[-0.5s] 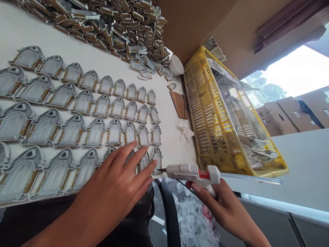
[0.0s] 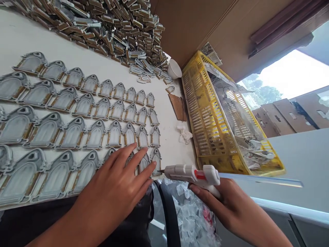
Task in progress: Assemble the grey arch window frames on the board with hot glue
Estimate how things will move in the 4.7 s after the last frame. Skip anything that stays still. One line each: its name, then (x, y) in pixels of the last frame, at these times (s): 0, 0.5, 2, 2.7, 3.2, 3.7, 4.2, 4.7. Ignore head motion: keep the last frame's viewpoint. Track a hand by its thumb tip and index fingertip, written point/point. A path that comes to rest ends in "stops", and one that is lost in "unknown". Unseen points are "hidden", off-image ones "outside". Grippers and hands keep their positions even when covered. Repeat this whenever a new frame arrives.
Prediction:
white hot glue gun: (192, 174) (201, 170) (188, 170) (180, 175) (165, 195) (172, 174) (156, 169) (144, 153)
left hand: (148, 174)/(155, 163) (149, 177)/(154, 163) (138, 175)/(141, 169) (135, 177)/(141, 169) (135, 176)/(140, 169) (120, 190)/(126, 175) (116, 185)/(123, 175) (111, 186)/(125, 176)
right hand: (193, 187)/(211, 205) (201, 185)/(199, 183) (188, 182)/(199, 195) (181, 187)/(193, 197) (190, 208)/(173, 187) (167, 192)/(160, 183) (157, 183)/(156, 183) (145, 166)/(162, 162)

